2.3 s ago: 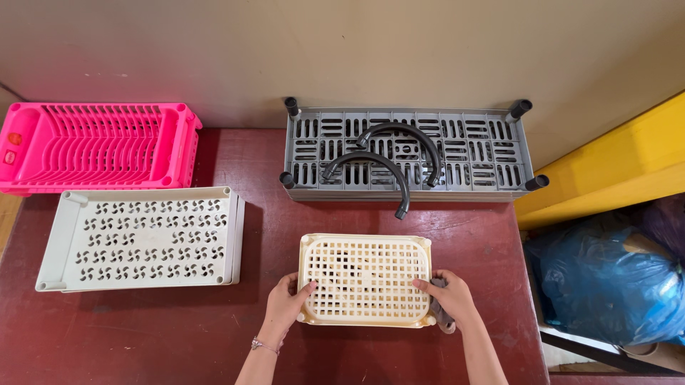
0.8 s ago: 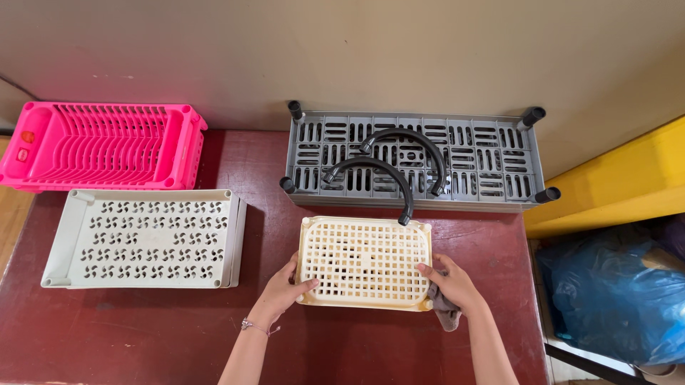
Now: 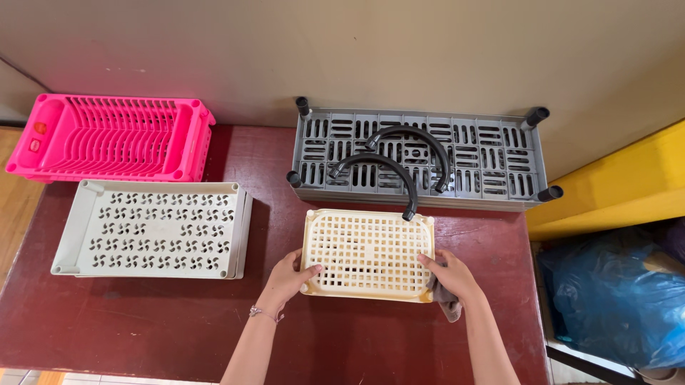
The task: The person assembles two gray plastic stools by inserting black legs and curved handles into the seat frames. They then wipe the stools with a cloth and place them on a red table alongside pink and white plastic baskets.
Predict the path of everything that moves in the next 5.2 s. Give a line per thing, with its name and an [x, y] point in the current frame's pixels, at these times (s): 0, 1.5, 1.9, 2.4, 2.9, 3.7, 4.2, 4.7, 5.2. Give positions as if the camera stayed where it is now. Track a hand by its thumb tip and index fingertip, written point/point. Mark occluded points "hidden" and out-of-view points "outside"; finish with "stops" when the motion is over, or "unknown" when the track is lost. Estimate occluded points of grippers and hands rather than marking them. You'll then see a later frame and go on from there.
cream lattice tray: [368, 255] [310, 234] [307, 242] [350, 309] [367, 363] [366, 355] stops
cream lattice tray holding loose tubes: [368, 258] [315, 238] [315, 244] [315, 254] stops
gray-purple cloth: [446, 299] [389, 282] [397, 291] [448, 344] outside [392, 353] [356, 351] [364, 333] [361, 334]
left hand: [319, 267]/[305, 252] [273, 241]/[262, 226] [267, 240]/[257, 231] [281, 290]/[292, 291] [303, 350]/[303, 357] [348, 354]/[335, 315] [344, 338]/[344, 324] [337, 334]/[321, 327] [333, 350]/[318, 330]
right hand: [419, 257]/[437, 252] [368, 258]/[388, 233] [370, 262]/[388, 239] [422, 318]/[431, 284] [429, 369]/[439, 334] [416, 317]/[408, 309] [369, 354]/[387, 316] [371, 339]/[367, 323] [348, 344]/[366, 332]

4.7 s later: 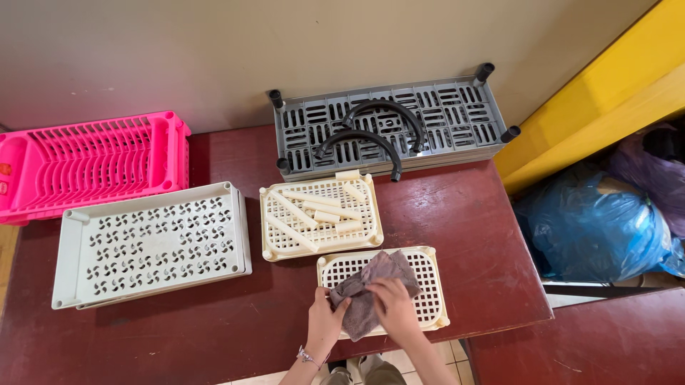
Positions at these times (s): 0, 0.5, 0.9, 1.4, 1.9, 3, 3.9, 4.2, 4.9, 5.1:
gray-purple cloth: [372, 291] [370, 291] [379, 290] [384, 284] [375, 299] [369, 291] [359, 290] [376, 293] [407, 267] [347, 282]
left hand: [348, 299]/[332, 297] [348, 312]/[330, 299] [352, 331]/[355, 293] [349, 293]/[343, 292] [362, 330]/[359, 298] [356, 346]/[333, 288] [358, 333]/[331, 288] [359, 333]/[332, 288] [358, 332]/[332, 287] [358, 332]/[332, 296]
right hand: [380, 296]/[373, 282] [359, 305]/[373, 291] [360, 314]/[361, 298] [356, 312]/[369, 288] [379, 324]/[366, 313] [368, 312]/[366, 285] [369, 302]/[370, 281] [402, 279]/[415, 260] [398, 266]/[390, 254] [342, 293]/[329, 268]

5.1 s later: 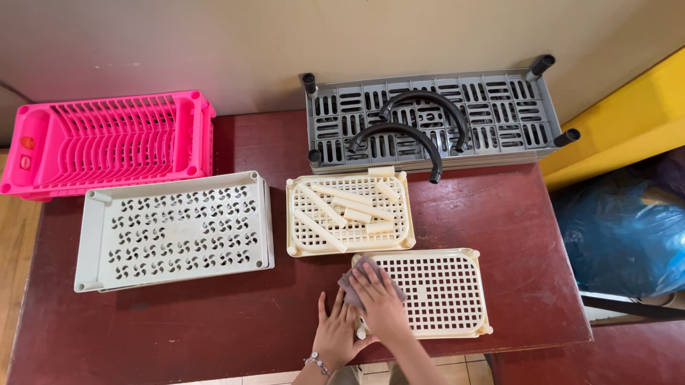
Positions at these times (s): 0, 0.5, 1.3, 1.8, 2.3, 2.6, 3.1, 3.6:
gray-purple cloth: [369, 283] [434, 274] [386, 293] [467, 301] [450, 305] [421, 300] [464, 270] [404, 294]
right hand: [364, 295]/[351, 268] [428, 277]/[421, 249] [384, 311]/[377, 280] [448, 309]/[456, 284] [442, 316]/[441, 304] [414, 314]/[411, 288] [459, 285]/[458, 261] [407, 314]/[388, 288]

